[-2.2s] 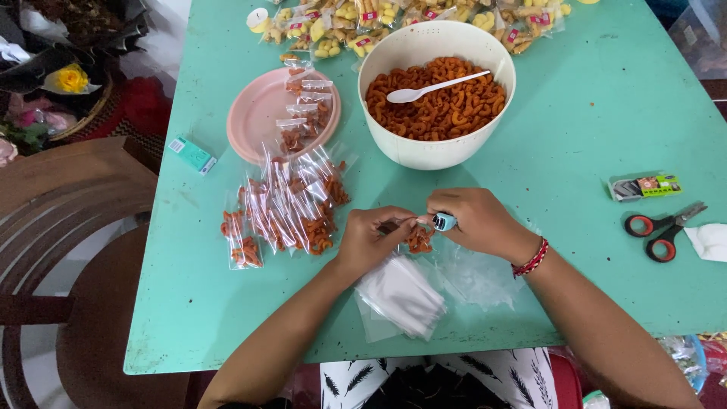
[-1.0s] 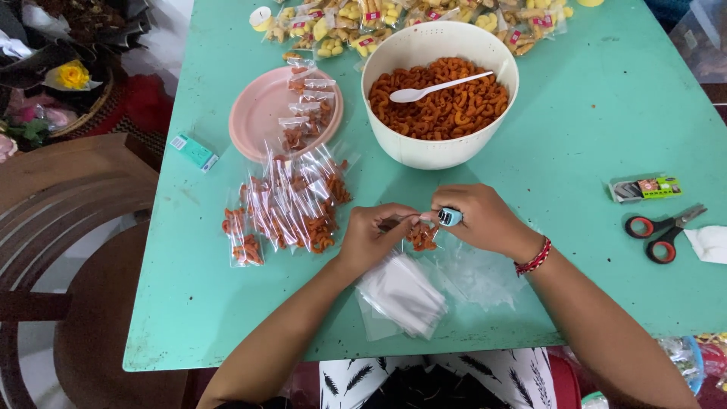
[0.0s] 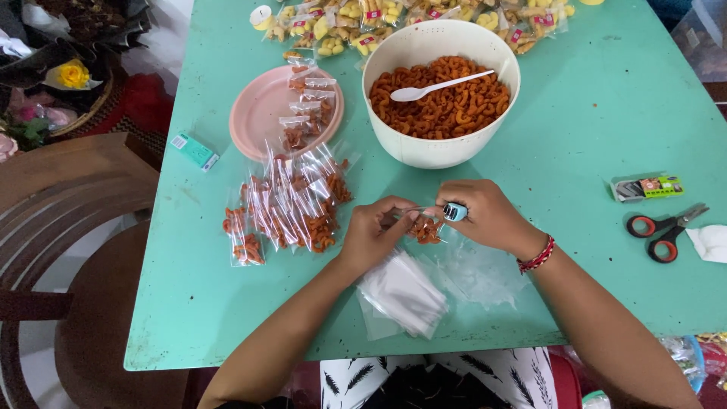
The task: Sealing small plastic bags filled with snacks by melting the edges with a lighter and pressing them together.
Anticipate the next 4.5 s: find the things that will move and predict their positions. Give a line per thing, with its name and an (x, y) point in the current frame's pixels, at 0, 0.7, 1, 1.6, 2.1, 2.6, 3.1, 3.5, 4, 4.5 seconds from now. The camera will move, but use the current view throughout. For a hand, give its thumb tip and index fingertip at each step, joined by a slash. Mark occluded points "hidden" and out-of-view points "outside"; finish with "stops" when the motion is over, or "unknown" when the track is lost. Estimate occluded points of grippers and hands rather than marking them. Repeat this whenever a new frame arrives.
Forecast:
small clear bag of orange snacks: (426, 226) (424, 227) (425, 228) (424, 228) (422, 224) (428, 227) (449, 243) (450, 245) stops
small light blue stapler: (453, 212) (453, 212) (451, 213) (453, 212) (471, 189) (492, 181) (474, 198) (468, 196) stops
left hand: (414, 215)/(418, 209) (415, 213)/(415, 211) (414, 216)/(412, 215) (413, 214)/(414, 214) (412, 211)/(412, 212) (415, 218)/(414, 217) (436, 234)/(431, 240) (437, 236)/(429, 242) (445, 242)/(434, 242) (443, 242)/(432, 242)
right hand: (428, 204)/(456, 220) (430, 203)/(456, 218) (429, 205)/(453, 218) (430, 205)/(453, 218) (442, 187)/(455, 199) (500, 162)/(487, 168) (480, 180)/(463, 185) (476, 174)/(469, 173) (482, 175)/(468, 181) (476, 177)/(463, 183)

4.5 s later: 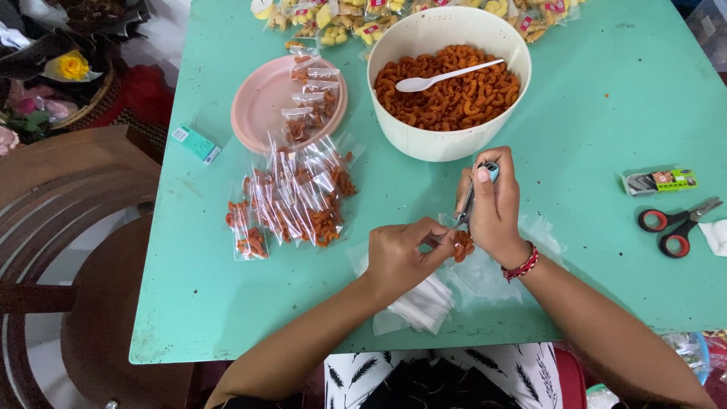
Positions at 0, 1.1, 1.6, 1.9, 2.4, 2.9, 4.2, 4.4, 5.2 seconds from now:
small clear bag of orange snacks: (460, 242) (464, 243) (470, 236) (469, 236) (465, 238) (463, 243) hidden hidden (429, 205)
small light blue stapler: (476, 191) (481, 194) (493, 187) (494, 187) (479, 197) (477, 199) (487, 212) (490, 212) (470, 192)
left hand: (451, 234)/(440, 235) (455, 239)/(450, 237) (455, 238)/(447, 235) (455, 235)/(448, 233) (454, 232)/(445, 233) (455, 235)/(446, 236) (478, 255)/(459, 231) (475, 250)/(460, 231) (429, 217)/(431, 208)
right hand: (487, 168)/(473, 174) (492, 170)/(477, 180) (504, 166)/(489, 172) (506, 167)/(493, 173) (489, 178)/(477, 182) (485, 180)/(474, 183) (499, 193)/(482, 198) (503, 195)/(487, 199) (440, 188)/(444, 186)

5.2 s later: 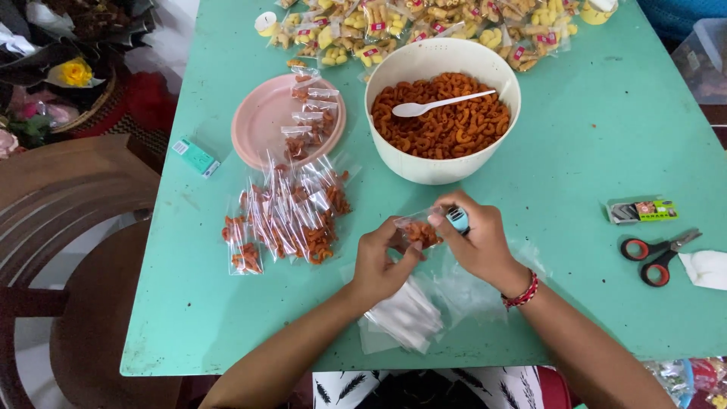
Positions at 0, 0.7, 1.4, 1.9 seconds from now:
small clear bag of orange snacks: (419, 231) (410, 259) (409, 252) (409, 246)
small light blue stapler: (458, 220) (431, 256) (430, 276) (445, 250)
left hand: (419, 242)/(421, 234) (396, 232)/(400, 253) (399, 244)/(403, 267) (419, 257)/(411, 244)
right hand: (429, 215)/(434, 213) (413, 254)/(420, 252) (408, 265)/(414, 269) (424, 245)/(429, 241)

